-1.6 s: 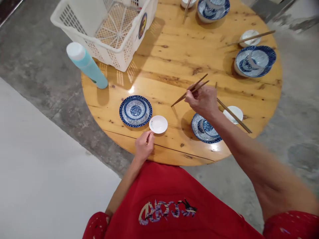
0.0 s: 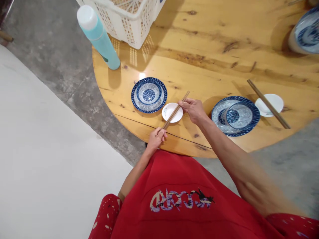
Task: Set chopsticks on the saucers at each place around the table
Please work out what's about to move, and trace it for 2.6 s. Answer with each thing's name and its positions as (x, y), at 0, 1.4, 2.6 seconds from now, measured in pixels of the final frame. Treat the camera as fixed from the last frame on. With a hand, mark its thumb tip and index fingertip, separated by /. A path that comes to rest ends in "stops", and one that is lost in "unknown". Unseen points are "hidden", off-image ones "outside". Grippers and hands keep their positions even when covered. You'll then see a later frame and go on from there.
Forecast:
left hand: (166, 128)/(166, 133) (163, 126)/(163, 131) (159, 125)/(159, 132)

